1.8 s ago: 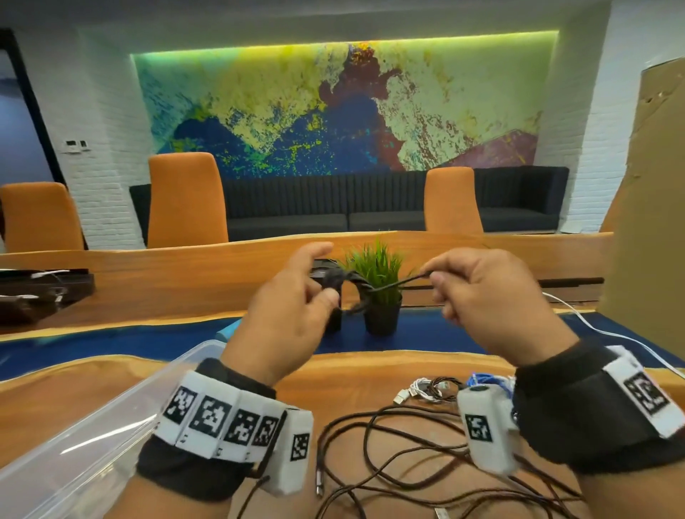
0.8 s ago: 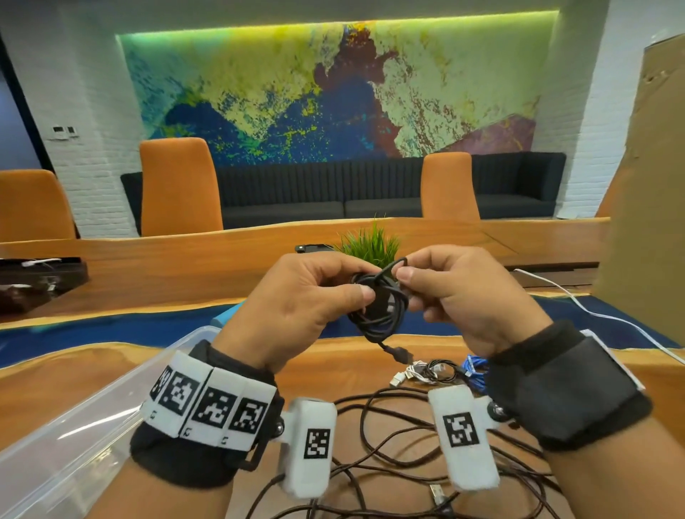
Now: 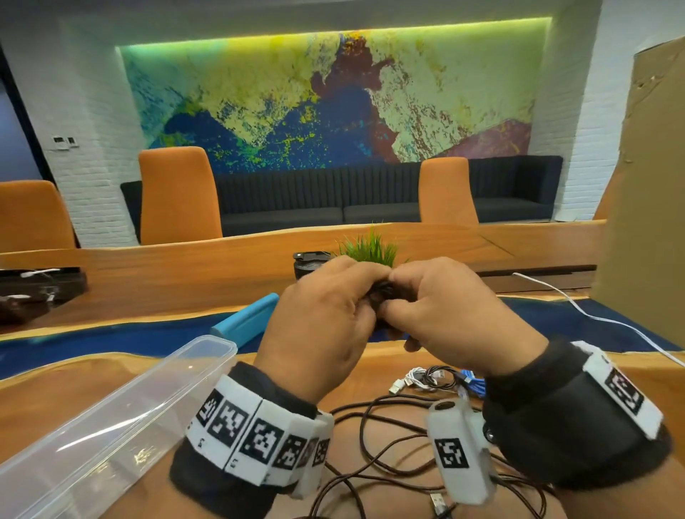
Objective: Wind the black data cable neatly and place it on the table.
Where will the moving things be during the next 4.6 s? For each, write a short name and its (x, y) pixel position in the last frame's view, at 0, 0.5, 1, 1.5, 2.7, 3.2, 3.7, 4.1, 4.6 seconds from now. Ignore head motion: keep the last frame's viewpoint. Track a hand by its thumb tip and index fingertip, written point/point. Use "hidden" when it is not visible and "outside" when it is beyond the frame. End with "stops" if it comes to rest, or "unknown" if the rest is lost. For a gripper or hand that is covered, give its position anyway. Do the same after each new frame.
black data cable: (381, 291) (356, 276) (386, 286) (365, 292) (357, 287) (375, 309) (361, 330) (383, 310) (625, 390)
left hand: (370, 297)/(395, 271) (343, 271)/(350, 286) (369, 271)/(377, 298) (358, 267)/(378, 297) (340, 264)/(361, 245) (362, 284)/(363, 248) (366, 299)/(361, 299) (366, 287)/(369, 277) outside/(440, 460)
right hand: (379, 300)/(371, 303) (405, 250)/(398, 252) (402, 250)/(384, 240) (387, 275)/(371, 267) (383, 295)/(381, 295) (370, 306)/(370, 292) (374, 320)/(374, 305) (399, 310)/(399, 290) (636, 390)/(636, 382)

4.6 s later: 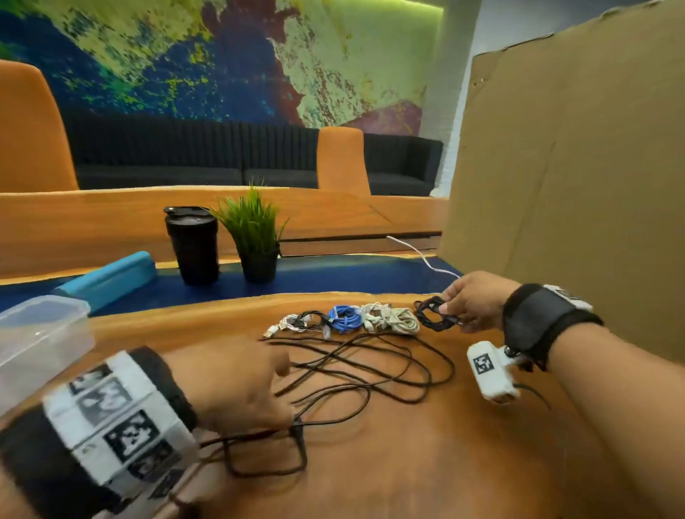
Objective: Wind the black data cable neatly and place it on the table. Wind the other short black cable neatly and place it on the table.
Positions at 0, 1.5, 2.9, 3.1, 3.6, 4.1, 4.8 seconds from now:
black data cable: (433, 314) hidden (449, 373) stops
short thin black cable: (359, 375) (294, 410) (303, 55) (291, 54) (243, 201) (234, 166) (225, 164)
coiled white cable: (402, 320) (383, 353) (401, 370) (401, 370) (401, 370) (401, 370) hidden
left hand: (296, 416)/(294, 379) (181, 467)/(195, 475) (132, 246)/(142, 233) (120, 232)/(121, 213) (131, 185)/(137, 191) (176, 199)/(208, 205) (194, 168)/(225, 178)
right hand: (443, 314)/(443, 309) (383, 373)/(376, 347) outside outside (330, 123)/(345, 109) (278, 156)/(274, 177) (265, 152)/(264, 171)

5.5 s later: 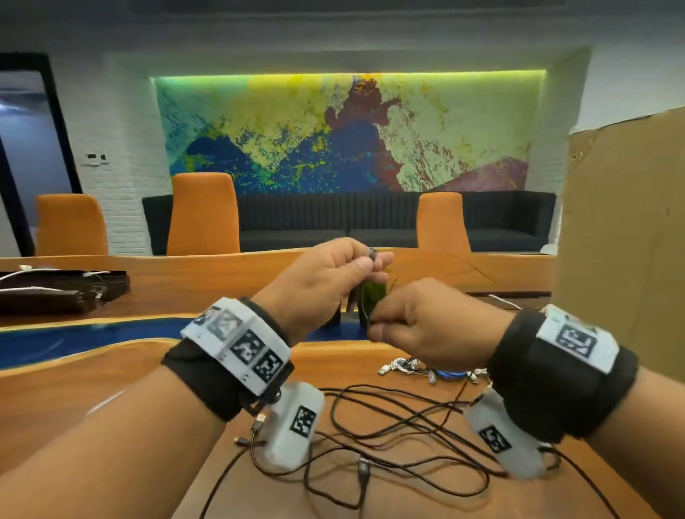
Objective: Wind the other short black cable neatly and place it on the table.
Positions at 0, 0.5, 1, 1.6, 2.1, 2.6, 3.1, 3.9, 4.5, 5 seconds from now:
short thin black cable: (366, 280) (369, 283) (358, 263) (377, 297) (371, 290) (374, 284) (344, 286) (370, 286) (344, 290) (376, 289)
left hand: (366, 260)/(380, 269) (372, 260)/(386, 270) (355, 245)/(378, 255) (370, 295)/(378, 309) (364, 276)/(362, 283) (368, 285)/(365, 277) (333, 276)/(334, 275) (358, 283)/(360, 284) (334, 285)/(334, 283) (364, 284)/(365, 282)
right hand: (370, 327)/(369, 340) (373, 323)/(369, 337) (388, 309)/(381, 321) (384, 295)/(379, 306) (378, 282)/(367, 280) (381, 270)/(369, 266) (384, 303)/(384, 313) (358, 297)/(362, 282) (415, 283)/(407, 280) (384, 286)/(380, 277)

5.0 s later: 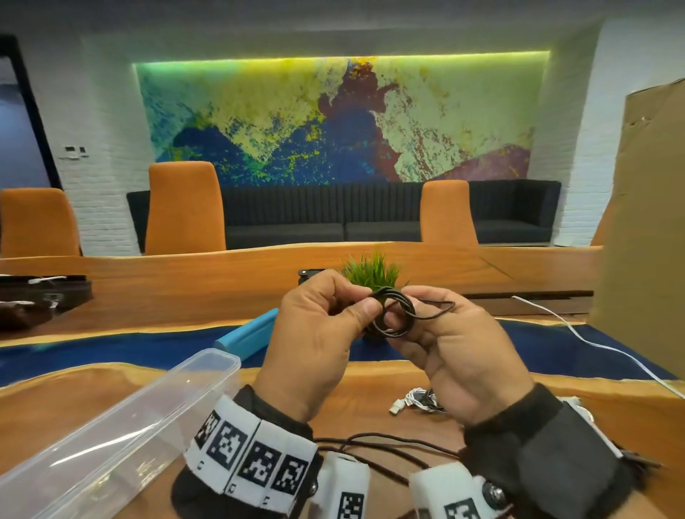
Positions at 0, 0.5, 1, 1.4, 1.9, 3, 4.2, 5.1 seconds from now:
short thin black cable: (392, 311) (379, 298) (299, 291) (391, 324) (387, 322) (390, 349) (399, 351) (397, 352)
left hand: (373, 303)/(376, 302) (361, 295)/(361, 290) (292, 277)/(293, 274) (375, 306)/(380, 305) (372, 303)/(374, 302) (372, 327)/(392, 307) (390, 333)/(395, 313) (383, 328)/(398, 334)
right hand: (403, 305)/(396, 292) (378, 316)/(385, 288) (354, 371)/(336, 377) (405, 301)/(393, 314) (394, 318)/(382, 320) (383, 353)/(387, 372) (406, 308)/(407, 326) (406, 298)/(403, 317)

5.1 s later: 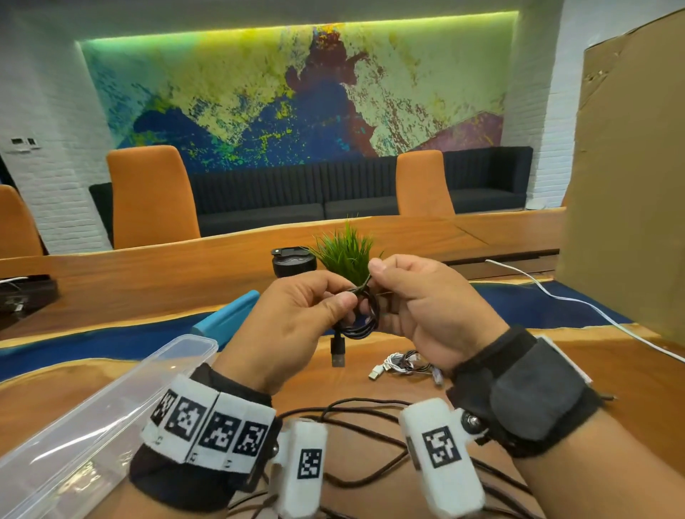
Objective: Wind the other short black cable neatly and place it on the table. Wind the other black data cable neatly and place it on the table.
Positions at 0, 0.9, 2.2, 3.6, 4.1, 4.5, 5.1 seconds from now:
short thin black cable: (356, 314) (348, 308) (391, 332) (443, 427) (443, 427) (443, 427) hidden
long black data cable: (364, 439) (364, 439) (364, 439) outside outside outside (336, 518)
left hand: (350, 295)/(364, 299) (345, 290)/(356, 286) (377, 297)/(395, 314) (265, 458)/(243, 460) (231, 411)/(230, 411) outside outside
right hand: (370, 264)/(367, 282) (352, 300)/(353, 285) (384, 292)/(377, 286) outside outside (376, 496)/(358, 518) (383, 435)/(362, 419)

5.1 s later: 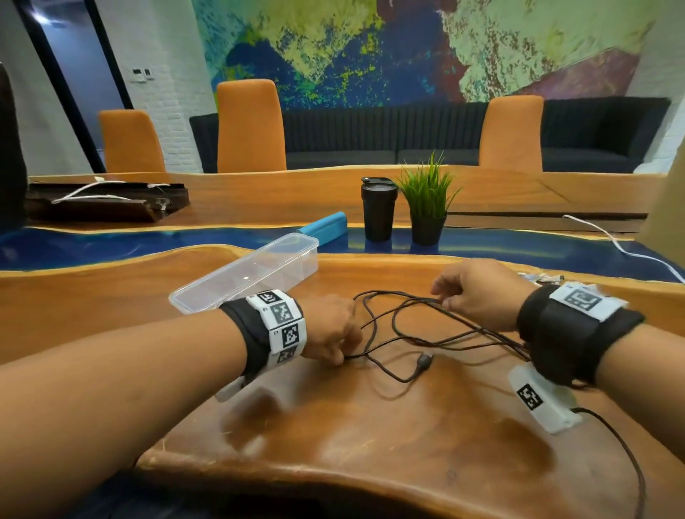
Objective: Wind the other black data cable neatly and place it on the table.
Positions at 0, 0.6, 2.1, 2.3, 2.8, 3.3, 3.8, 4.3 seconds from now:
long black data cable: (412, 319) (412, 168) (448, 125) (450, 141) (418, 129) (435, 139) (441, 157) (414, 140)
left hand: (340, 361)/(345, 354) (354, 182)/(357, 201) (440, 153)/(454, 158) (440, 166)/(454, 175) (410, 142)/(431, 146) (427, 162)/(439, 181) (436, 168)/(439, 180) (407, 145)/(426, 155)
right hand: (443, 302)/(429, 291) (463, 183)/(453, 193) (456, 152)/(451, 165) (454, 161)/(456, 162) (423, 184)/(420, 199) (463, 140)/(462, 138) (450, 174)/(437, 176) (416, 204)/(414, 212)

